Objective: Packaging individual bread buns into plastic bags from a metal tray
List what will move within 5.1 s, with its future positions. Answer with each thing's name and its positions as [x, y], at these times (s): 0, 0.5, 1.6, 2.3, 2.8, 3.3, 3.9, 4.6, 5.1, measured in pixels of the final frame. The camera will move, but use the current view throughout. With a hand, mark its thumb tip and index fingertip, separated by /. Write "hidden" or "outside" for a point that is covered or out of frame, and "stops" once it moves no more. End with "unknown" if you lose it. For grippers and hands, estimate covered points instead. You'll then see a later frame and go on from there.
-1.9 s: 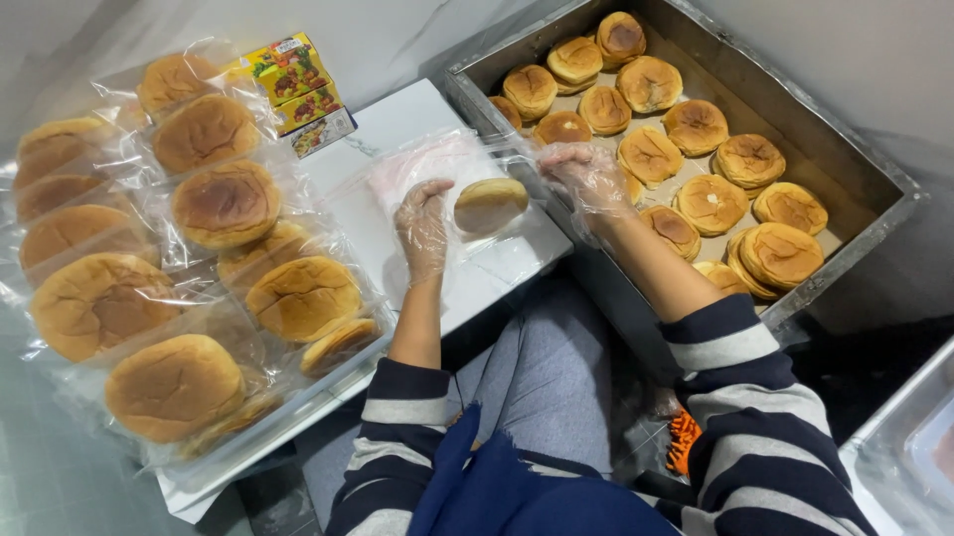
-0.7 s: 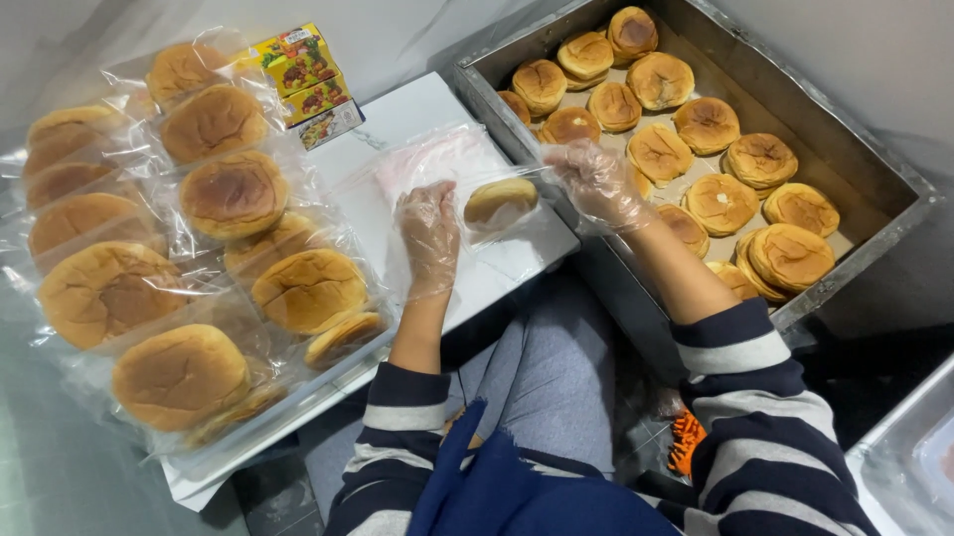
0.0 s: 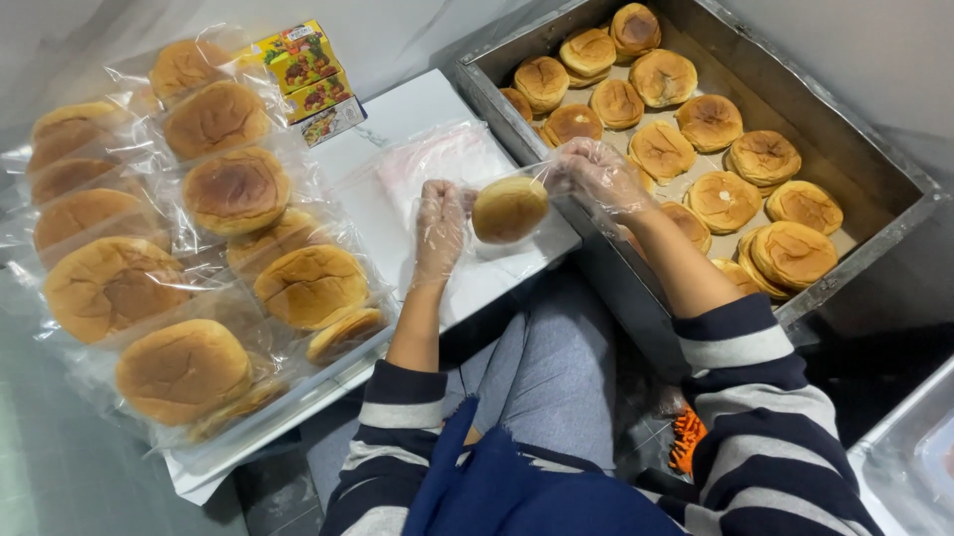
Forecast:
golden bun in clear plastic bag: [510, 210] [513, 220] [498, 226] [341, 293] [291, 309] [188, 320] [61, 190] [223, 129] [362, 80]
left hand: [455, 186]/[459, 192] [474, 201]/[486, 198] [441, 210]/[463, 203] [248, 280]/[267, 268] [209, 316]/[252, 292] [58, 318]/[121, 286] outside [87, 89]/[132, 86] outside
right hand: [554, 163]/[547, 161] [560, 165]/[552, 163] [552, 177]/[548, 177] [564, 178]/[558, 185] [555, 181]/[551, 187] [545, 187]/[543, 189] [471, 127]/[470, 133] [263, 65]/[264, 86] [405, 53]/[396, 60]

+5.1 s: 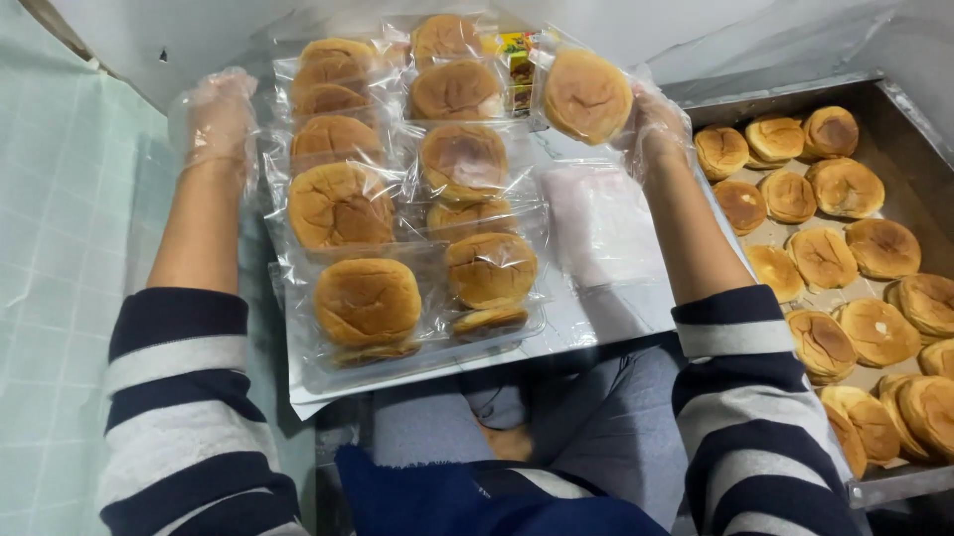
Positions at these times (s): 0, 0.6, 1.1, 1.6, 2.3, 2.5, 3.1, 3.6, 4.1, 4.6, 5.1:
golden bun in clear plastic bag: [586, 97] [587, 117] [579, 125] [496, 161] [514, 171] [522, 168] [477, 176] [471, 163] [474, 195] [476, 199] [487, 209]
dark-topped bun in clear plastic bag: [464, 161] [464, 161] [473, 159] [463, 151] [442, 136] [442, 136] [442, 136] [442, 136] [442, 136] [442, 136] [453, 139]
creased golden bun in clear plastic bag: [489, 270] [489, 270] [489, 270] [489, 270] [489, 270] [489, 270] [489, 270] [489, 270] [480, 285] [482, 287] [480, 293]
left hand: [243, 85]/[244, 72] [424, 173]/[451, 120] [435, 113]/[426, 117] [436, 102]/[440, 105] [380, 80]/[394, 81] [311, 78]/[329, 77] [352, 154]/[363, 146] [436, 251]/[442, 222] [440, 262]/[438, 249] [458, 257]/[449, 230] [382, 106]/[394, 96]
right hand: [638, 86]/[624, 89] [640, 109]/[625, 108] [634, 109]/[619, 105] [554, 125]/[539, 126] [563, 136]/[549, 132] [571, 137]/[560, 135] [522, 134]/[509, 137] [520, 129]/[516, 133] [510, 142]/[501, 143] [529, 126]/[512, 129] [517, 126]/[511, 107]

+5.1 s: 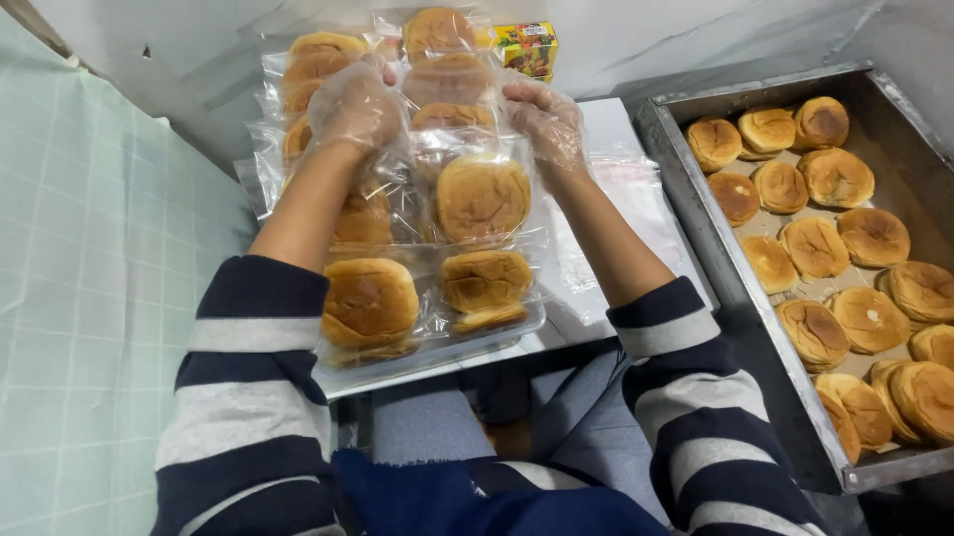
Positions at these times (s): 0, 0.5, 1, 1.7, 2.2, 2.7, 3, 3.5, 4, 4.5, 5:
golden bun in clear plastic bag: [483, 198] [483, 198] [483, 198] [483, 198] [485, 215] [471, 210] [475, 208] [466, 210] [460, 209] [467, 206] [468, 207]
creased golden bun in clear plastic bag: [486, 278] [486, 278] [486, 278] [486, 278] [486, 278] [486, 278] [486, 278] [486, 278] [486, 278] [486, 278] [459, 273]
left hand: [380, 95]/[392, 86] [411, 86]/[419, 73] [394, 84]/[389, 94] [437, 150]/[435, 142] [413, 167]/[408, 168] [403, 153]/[384, 174] [408, 176]/[392, 146] [399, 175]/[409, 148] [410, 172]/[386, 174] [407, 176]/[404, 178] [379, 184]/[385, 169]
right hand: [515, 115]/[509, 96] [524, 106]/[518, 81] [523, 99]/[523, 93] [520, 96]/[513, 106] [527, 131]/[528, 109] [529, 163]/[525, 166] [527, 153]/[528, 161] [530, 157]/[543, 136] [528, 167]/[521, 163] [519, 151]/[530, 131] [457, 272]/[465, 222]

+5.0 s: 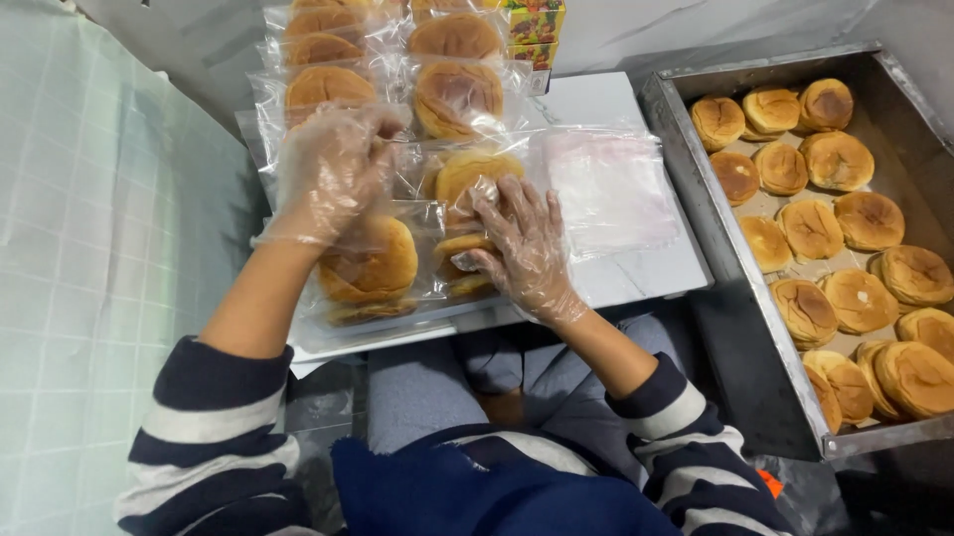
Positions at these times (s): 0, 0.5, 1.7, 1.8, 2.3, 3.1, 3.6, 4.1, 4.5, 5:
golden bun in clear plastic bag: [479, 183] [479, 191] [485, 201] [485, 200] [484, 204] [485, 201] [478, 202] [468, 200] stops
left hand: [388, 154]/[394, 139] [351, 298]/[347, 187] [426, 157]/[404, 170] [423, 157]/[416, 131] [452, 193]/[438, 171] [436, 188]/[430, 173] [430, 170]/[429, 162] [415, 164]/[395, 165] [403, 167]/[395, 175] [422, 173]/[397, 167]
right hand: [465, 250]/[475, 198] [462, 254]/[477, 200] [547, 155]/[557, 134] [551, 163]/[557, 138] [548, 173]/[535, 157] [543, 158]/[540, 170] [534, 158]/[530, 174] [504, 230]/[503, 216] [533, 235]/[528, 234] [542, 242]/[538, 237]

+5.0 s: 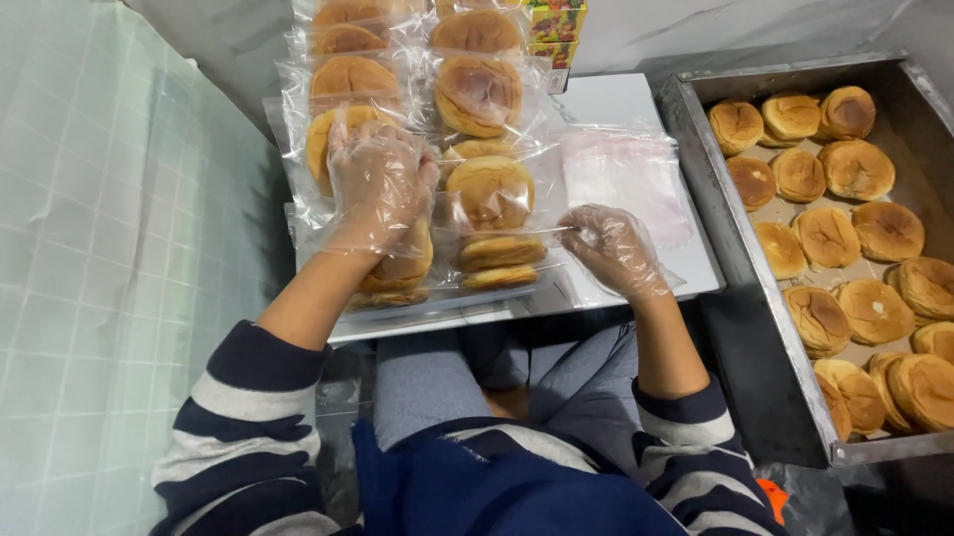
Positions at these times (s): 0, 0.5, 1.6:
left hand: [444, 162]/[419, 156] [263, 186]/[240, 136] [334, 415]/[340, 426]
right hand: [561, 236]/[556, 231] [572, 225]/[575, 211] [586, 229]/[589, 220]

